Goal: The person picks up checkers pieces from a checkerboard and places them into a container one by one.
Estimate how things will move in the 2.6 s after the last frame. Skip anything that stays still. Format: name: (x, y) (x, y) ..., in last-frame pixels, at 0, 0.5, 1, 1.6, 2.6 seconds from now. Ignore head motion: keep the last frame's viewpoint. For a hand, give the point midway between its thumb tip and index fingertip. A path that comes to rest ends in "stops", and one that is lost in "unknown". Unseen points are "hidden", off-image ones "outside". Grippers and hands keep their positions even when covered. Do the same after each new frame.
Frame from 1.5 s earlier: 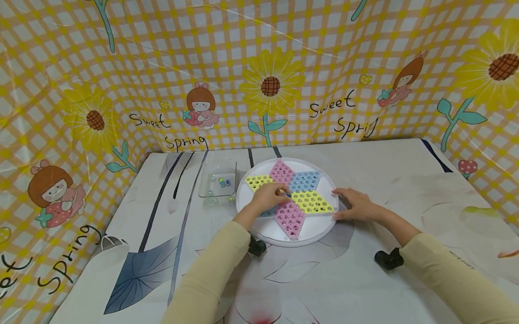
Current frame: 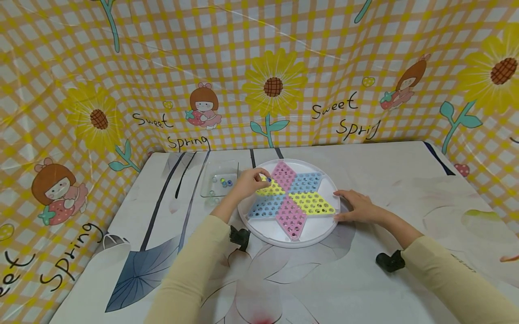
blue glass marble: (268, 179) (254, 176) (244, 174) (228, 177) (221, 181)
left hand: (284, 180) (270, 177) (258, 175) (244, 177) (237, 181)

